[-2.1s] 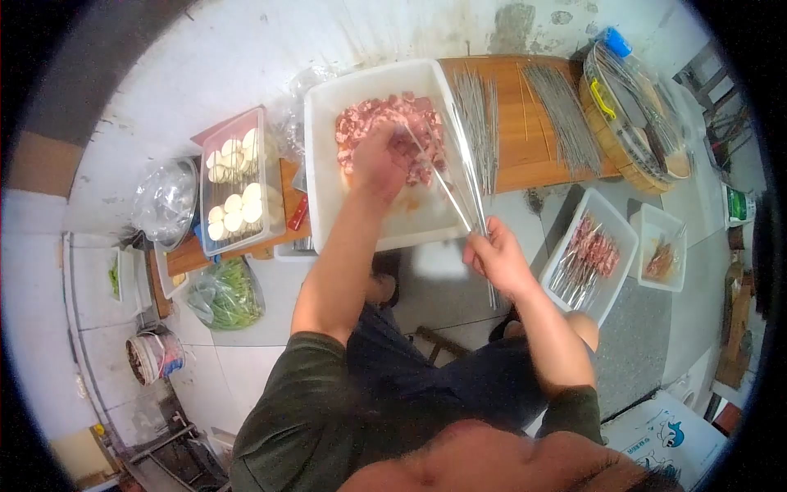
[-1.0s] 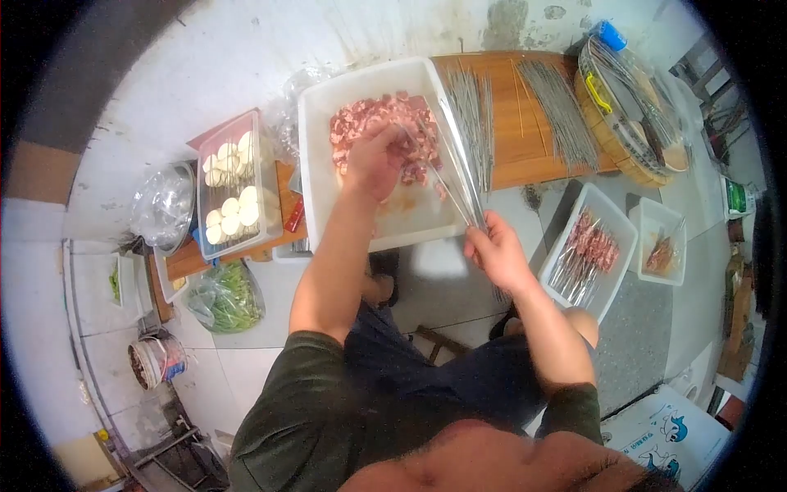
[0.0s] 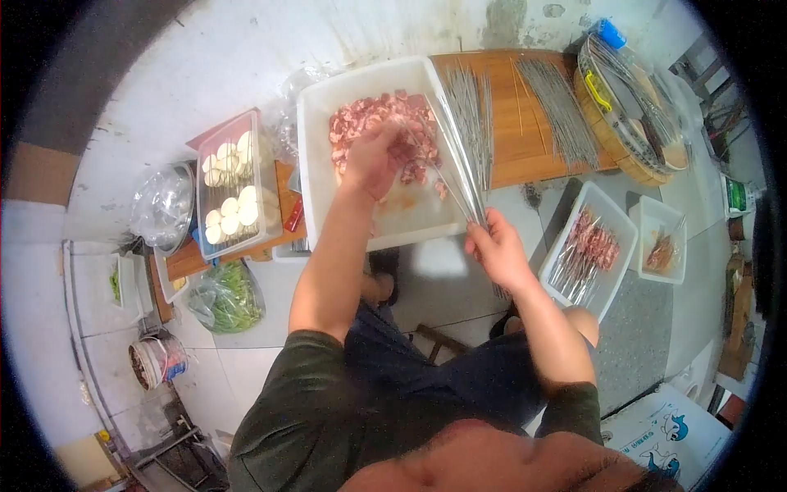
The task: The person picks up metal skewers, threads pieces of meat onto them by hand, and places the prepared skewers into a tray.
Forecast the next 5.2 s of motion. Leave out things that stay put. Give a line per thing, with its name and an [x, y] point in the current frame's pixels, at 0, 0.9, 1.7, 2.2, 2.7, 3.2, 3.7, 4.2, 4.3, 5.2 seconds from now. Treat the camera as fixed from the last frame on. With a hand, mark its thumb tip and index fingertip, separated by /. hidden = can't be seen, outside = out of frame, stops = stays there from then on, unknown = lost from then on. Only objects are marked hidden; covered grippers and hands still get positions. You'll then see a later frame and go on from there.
left hand: [394, 124]/[408, 127] [378, 120]/[387, 117] [385, 120]/[393, 124] [385, 119]/[396, 124] [388, 120]/[398, 127] [388, 121]/[399, 127] [394, 120]/[405, 127] [387, 118]/[398, 128] [388, 121]/[398, 130] [389, 121]/[407, 129]
right hand: [470, 226]/[470, 228] [470, 232]/[472, 240] [472, 231]/[478, 238] [470, 230]/[474, 237] [468, 230]/[471, 235] [462, 226]/[463, 233] [460, 221]/[461, 226] [461, 222]/[462, 229] [460, 222]/[462, 229] [458, 212]/[458, 220]

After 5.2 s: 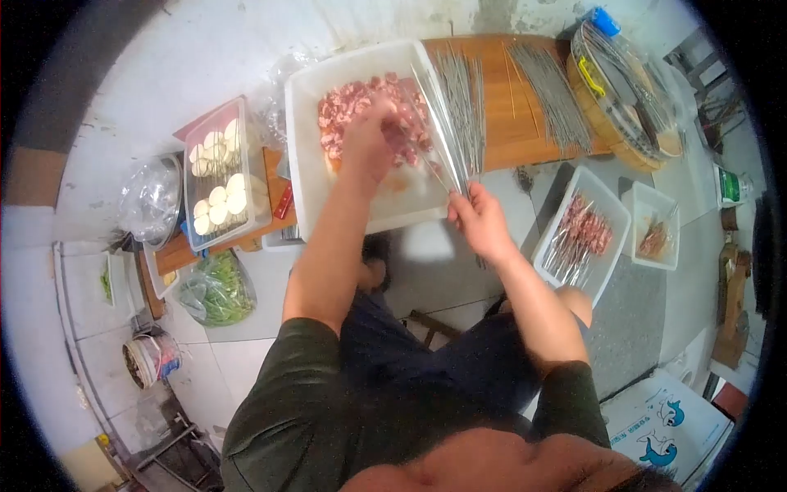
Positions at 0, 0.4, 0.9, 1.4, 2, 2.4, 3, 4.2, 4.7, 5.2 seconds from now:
bundle of metal skewers: [454, 164] [498, 154] [532, 149] [544, 154] [519, 174] [483, 182] [472, 176] stops
piece of raw meat: [392, 124] [443, 93] [480, 79] [493, 81] [463, 111] [425, 132] [414, 139] stops
piece of fatty raw meat: hidden hidden hidden hidden [379, 131] [375, 112] [374, 105] [376, 110] [374, 107] [370, 106]
left hand: [380, 102]/[398, 110] [398, 151]/[386, 150] [394, 160]/[385, 153] [409, 141]/[402, 130] [370, 116]/[376, 113] [366, 115]/[371, 107] [373, 107]/[381, 96] [381, 115]/[385, 111] [375, 111]/[386, 115] [370, 107]/[375, 106]
right hand: [452, 194]/[452, 201] [494, 189]/[491, 197] [523, 192]/[519, 202] [534, 199]/[528, 207] [520, 211]/[517, 222] [493, 224]/[494, 228] [484, 217]/[485, 224] stops

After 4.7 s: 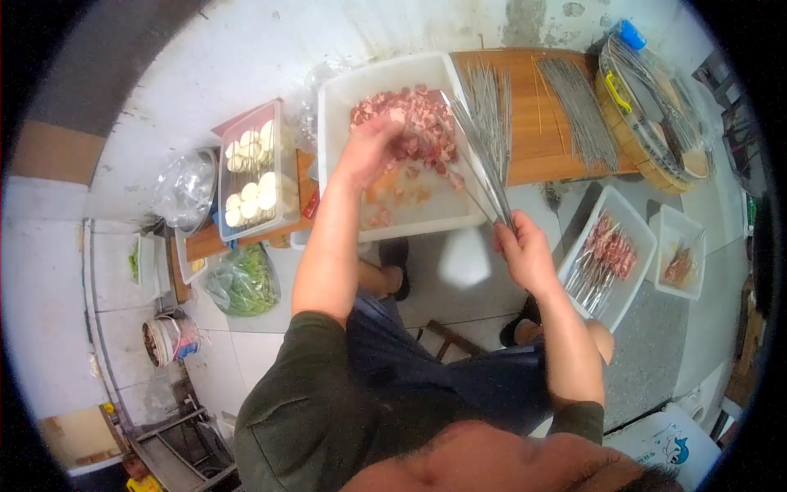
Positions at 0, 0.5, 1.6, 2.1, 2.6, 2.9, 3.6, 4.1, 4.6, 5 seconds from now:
bundle of metal skewers: [494, 188] [493, 189] [490, 190] [489, 190] [492, 187] [494, 187] [495, 187] [491, 186] [479, 182] [483, 183]
piece of fatty raw meat: [396, 117] [392, 115] [389, 120] [382, 115] [393, 113] [388, 112] [397, 115] [398, 124] [393, 133] [392, 128]
left hand: [397, 120]/[408, 124] [392, 116]/[398, 116] [397, 126]/[394, 116] [365, 109]/[378, 106] [382, 114]/[384, 103] [381, 114]/[377, 103] [399, 124]/[403, 108] [394, 115]/[402, 118] [383, 116]/[395, 120] [383, 116]/[388, 110]
right hand: [499, 224]/[500, 235] [500, 226]/[501, 236] [500, 226]/[502, 236] [498, 230]/[499, 238] [499, 229]/[501, 234] [501, 229]/[501, 232] [499, 227]/[501, 233] [492, 224]/[494, 231] [483, 216]/[483, 223] [486, 219]/[486, 226]

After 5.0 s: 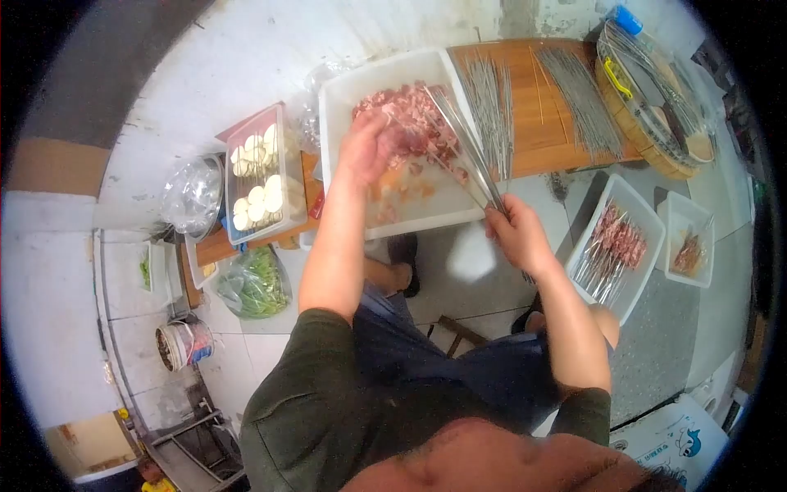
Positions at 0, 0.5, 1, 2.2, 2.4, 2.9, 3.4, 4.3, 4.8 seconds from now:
piece of fatty raw meat: [391, 125] [393, 119] [394, 117] [380, 117] stops
left hand: [382, 115]/[386, 108] [400, 125]/[392, 116] [398, 121]/[393, 110] [378, 112]/[385, 103] [375, 111]/[383, 104] [373, 109]/[384, 105] [375, 106]/[384, 109] [381, 115]/[390, 107] [379, 111]/[388, 103]
right hand: [489, 211]/[490, 219] [502, 212]/[506, 222] [506, 215]/[510, 226] [497, 218]/[501, 229] stops

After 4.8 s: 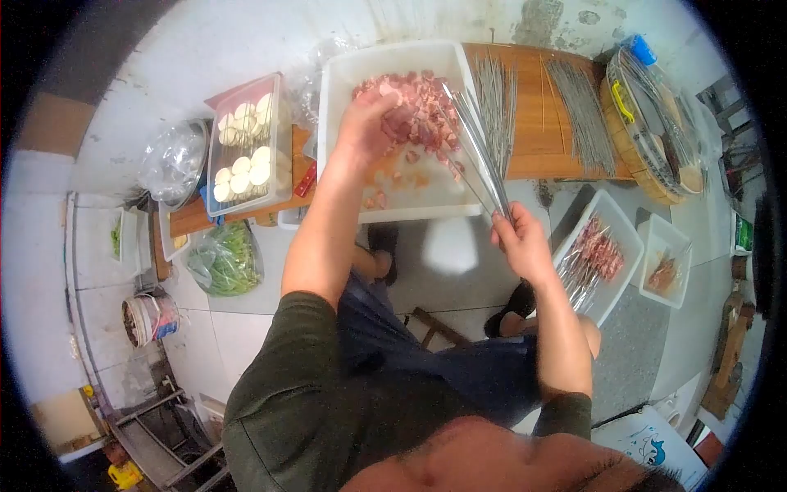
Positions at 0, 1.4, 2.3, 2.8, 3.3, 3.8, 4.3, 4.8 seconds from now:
piece of fatty raw meat: [390, 93] [394, 97] [396, 97] [400, 99] [406, 100] [413, 96] [414, 94] [406, 98]
left hand: [394, 92]/[402, 86] [400, 99]/[410, 98] [396, 94]/[408, 95] [397, 96]/[409, 97] [405, 99]/[419, 104] [424, 112]/[424, 110] [407, 95]/[413, 97] [402, 99]/[407, 103]
right hand: [495, 218]/[496, 228] [495, 217]/[496, 226] [493, 214]/[495, 223] [492, 214]/[492, 220] [490, 211]/[490, 220] [490, 208]/[489, 215] stops

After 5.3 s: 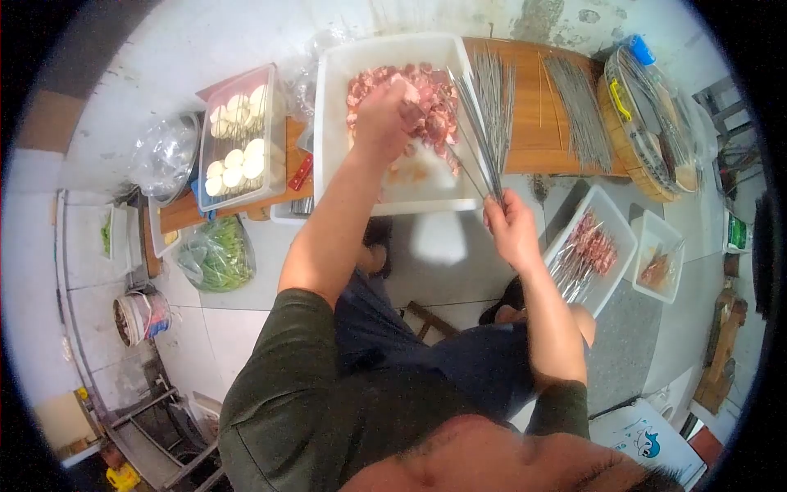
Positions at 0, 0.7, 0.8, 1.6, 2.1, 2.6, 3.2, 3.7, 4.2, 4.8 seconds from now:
bundle of metal skewers: [489, 167] [494, 162] [494, 161] [494, 160] [538, 163] [553, 170] [512, 181] [495, 180] [507, 177] [509, 176]
piece of raw meat: [440, 145] [443, 147] [443, 147] [456, 137] [504, 126] [520, 133] [472, 154] [459, 158] [468, 152] [470, 149]
piece of fatty raw meat: [407, 90] [427, 102] [427, 102] [445, 116] [494, 103] [512, 108] [460, 133] [443, 139] [453, 131] [458, 127]
left hand: [400, 84]/[409, 84] [422, 94]/[432, 104] [419, 92]/[427, 101] [441, 105]/[447, 116] [410, 143]/[404, 137] [416, 134]/[417, 129] [415, 92]/[413, 84] [401, 81]/[410, 81] [412, 85]/[418, 77] [422, 93]/[426, 91]
right hand: [487, 203]/[487, 207] [488, 195]/[487, 202] [487, 195]/[487, 202] [484, 189]/[485, 199] [527, 194]/[527, 204] [543, 206]/[539, 213] [513, 219]/[512, 225] [501, 216]/[502, 225] [507, 212]/[509, 221] [509, 211]/[510, 217]

